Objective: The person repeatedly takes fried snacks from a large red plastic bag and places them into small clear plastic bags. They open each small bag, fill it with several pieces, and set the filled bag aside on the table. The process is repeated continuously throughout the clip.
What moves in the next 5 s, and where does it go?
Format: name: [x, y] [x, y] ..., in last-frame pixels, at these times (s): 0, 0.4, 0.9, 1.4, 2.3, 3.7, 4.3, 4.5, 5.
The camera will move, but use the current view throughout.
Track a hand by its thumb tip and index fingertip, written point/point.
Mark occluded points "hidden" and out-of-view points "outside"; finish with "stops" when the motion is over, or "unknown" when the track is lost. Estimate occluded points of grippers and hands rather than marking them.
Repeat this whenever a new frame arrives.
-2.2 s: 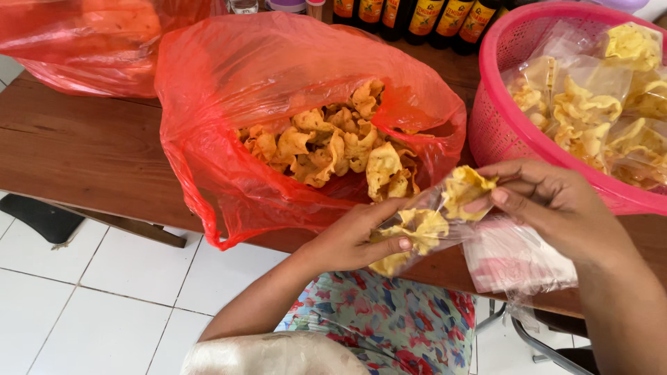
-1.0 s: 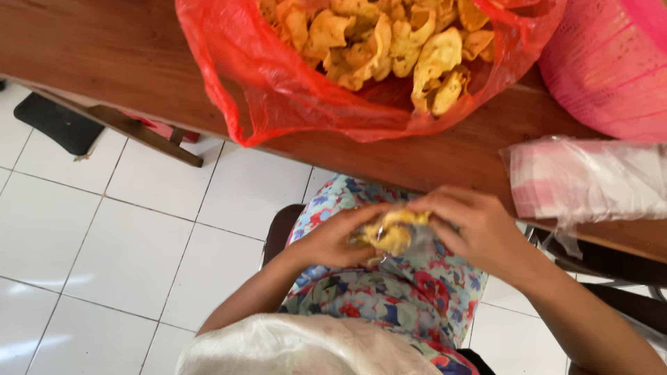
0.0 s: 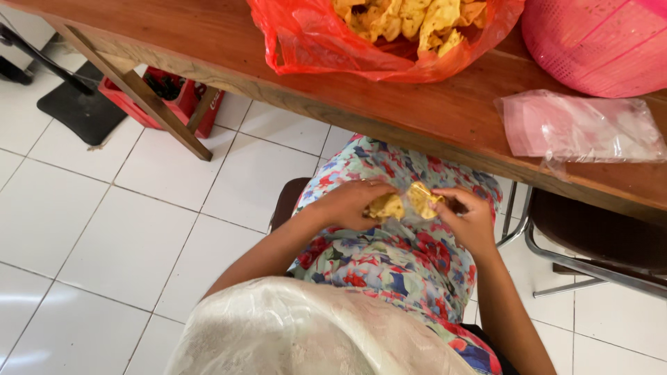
small clear plastic bag: [400, 205] [409, 220] [408, 212] [396, 217] [386, 217] [448, 166] [428, 164] [442, 175] [428, 150]
yellow fried cracker: [421, 200] [435, 206] [421, 203] [400, 216] [387, 216] [446, 160] [446, 163] [462, 173] [449, 149]
left hand: [379, 224]/[400, 189] [383, 225]/[416, 206] [405, 227]/[419, 186] [403, 193]/[418, 192] [389, 172]/[414, 166] [420, 193]/[433, 160] [375, 144]/[434, 168] [356, 155]/[414, 162] [387, 163]/[402, 137]
right hand: [434, 202]/[435, 190] [458, 203]/[448, 193] [439, 199]/[441, 192] [412, 196]/[422, 193] [400, 219]/[393, 195] [485, 131]/[492, 114] [469, 130]/[477, 140] [481, 125]/[483, 138] [478, 109]/[476, 119]

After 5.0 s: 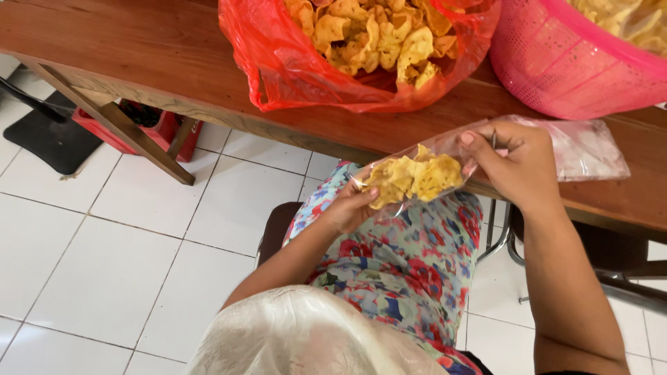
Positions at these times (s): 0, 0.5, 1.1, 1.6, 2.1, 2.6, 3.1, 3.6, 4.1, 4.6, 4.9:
small clear plastic bag: [417, 175] [372, 179] [365, 185] [370, 184] [383, 155] [416, 141] [415, 144] [420, 154] [453, 102] outside outside
yellow fried cracker: [437, 174] [376, 183] [366, 186] [373, 186] [385, 156] [422, 142] [426, 142] [435, 156] [469, 102] hidden hidden
small yellow cracker piece: hidden hidden hidden hidden [471, 104] [451, 136] hidden hidden hidden hidden hidden
left hand: [377, 188]/[390, 161] [335, 187]/[345, 167] [319, 184]/[337, 168] [327, 183]/[343, 170] [335, 158]/[353, 142] [381, 153]/[385, 136] [380, 152]/[387, 140] [388, 166]/[397, 150] [418, 146]/[414, 105] [429, 128]/[434, 97] [423, 133]/[433, 110]
right hand: [463, 138]/[461, 147] [462, 57]/[455, 61] [443, 106]/[441, 78] [442, 80]/[442, 72] [489, 97]/[475, 99] [468, 127]/[449, 129] [462, 128]/[452, 121] [458, 127]/[449, 118] [516, 77]/[503, 74] outside outside

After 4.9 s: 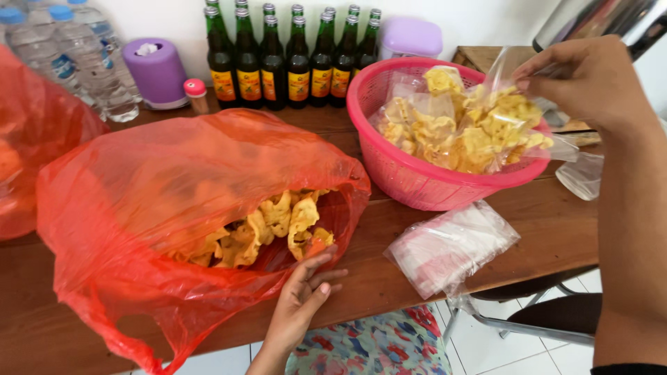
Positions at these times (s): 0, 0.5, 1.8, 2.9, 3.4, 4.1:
small clear plastic bag: [500, 117] [486, 135] stops
pack of clear plastic bags: [453, 247] [453, 247] [458, 234] [471, 229] [473, 228] outside
small clear plastic bag: hidden hidden hidden [442, 258] [423, 266] [382, 289]
left hand: [328, 285]/[329, 254] [325, 288]/[328, 262] [416, 308]/[423, 271] [443, 285]/[459, 256] [391, 301]/[401, 290] [364, 289]/[376, 276]
right hand: [524, 88]/[526, 81] [519, 127]/[522, 112] [465, 256]/[462, 248] [478, 252]/[474, 245] [470, 251]/[470, 244] [386, 294]/[389, 285]

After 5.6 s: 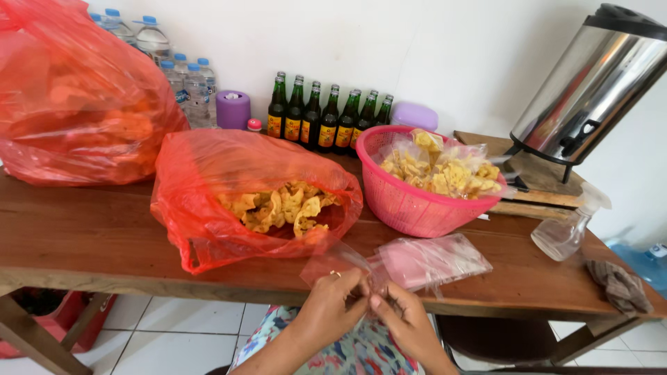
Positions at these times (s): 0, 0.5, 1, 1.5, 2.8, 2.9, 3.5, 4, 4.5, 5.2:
small clear plastic bag: [344, 271] [378, 304] [368, 311] [360, 338] [315, 337] [310, 338] [289, 327] [286, 327] [311, 307] [329, 317]
large curled yellow cracker: [307, 214] [307, 214] [307, 214] [307, 214] [307, 214] [307, 214] [341, 172] [339, 158] [378, 224] [368, 272]
left hand: [369, 296]/[361, 292] [346, 321]/[360, 315] [342, 312]/[349, 311] [350, 332]/[354, 329] [309, 367]/[329, 296] [312, 365]/[330, 296] [281, 342]/[306, 291] [265, 332]/[296, 286] [315, 334]/[311, 280] [344, 345]/[331, 281]
right hand: [373, 299]/[373, 304] [401, 296]/[395, 305] [377, 355]/[377, 321] [365, 361]/[364, 348] [337, 374]/[330, 364] [329, 374]/[325, 364] [331, 195]/[321, 184] [342, 167]/[342, 158] [380, 229]/[375, 215] [358, 278]/[358, 267]

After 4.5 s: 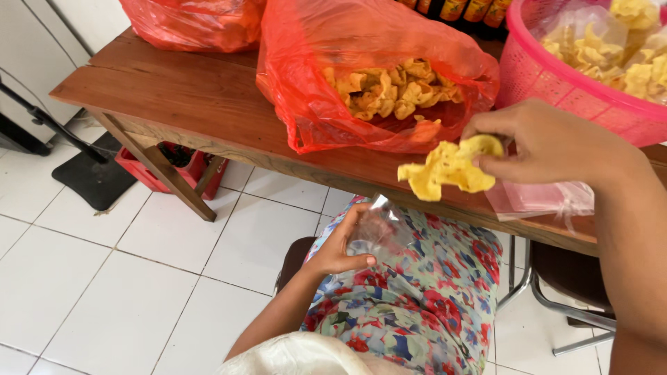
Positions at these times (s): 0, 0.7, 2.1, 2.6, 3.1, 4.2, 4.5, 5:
small clear plastic bag: [375, 235] [393, 249] [379, 234] [393, 231] [396, 277] [402, 297] [404, 283] [392, 246]
large curled yellow cracker: [450, 168] [439, 219] [401, 222] [402, 221] [404, 251] [409, 270] [414, 267] [388, 249]
left hand: [376, 262]/[378, 209] [404, 279]/[400, 214] [417, 252]/[380, 195] [419, 240]/[383, 190] [391, 227]/[395, 223] [394, 223]/[394, 224] [402, 217]/[401, 218] [420, 198]/[421, 181]
right hand: [483, 166]/[477, 150] [448, 216]/[448, 204] [403, 208]/[399, 200] [404, 205]/[401, 199] [410, 218]/[410, 215] [418, 236]/[420, 231] [426, 235]/[427, 230] [430, 228]/[424, 222]

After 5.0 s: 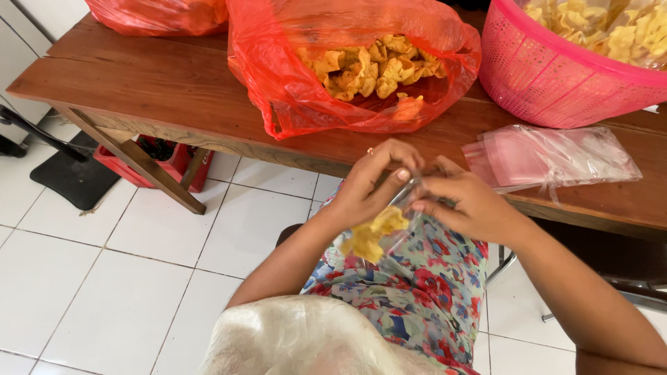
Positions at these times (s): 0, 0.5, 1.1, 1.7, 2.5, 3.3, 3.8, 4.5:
small clear plastic bag: [380, 229] [404, 218] [394, 230] [394, 215] [384, 178] [387, 174] [385, 182] [388, 223]
large curled yellow cracker: [375, 232] [399, 224] [387, 250] [385, 222] [375, 187] [376, 182] [380, 199] [375, 230]
yellow fried cracker: hidden hidden hidden hidden [401, 78] [416, 79] [457, 122] [462, 165]
left hand: [408, 179]/[409, 162] [384, 229]/[408, 199] [378, 246]/[422, 211] [393, 250]/[404, 182] [378, 211]/[385, 165] [380, 205]/[384, 158] [374, 202]/[387, 167] [380, 228]/[401, 200]
right hand: [419, 209]/[413, 204] [435, 186]/[426, 185] [427, 198]/[423, 198] [425, 225]/[384, 212] [417, 89]/[410, 79] [431, 82]/[426, 67] [470, 96]/[446, 98] [468, 171]/[453, 147]

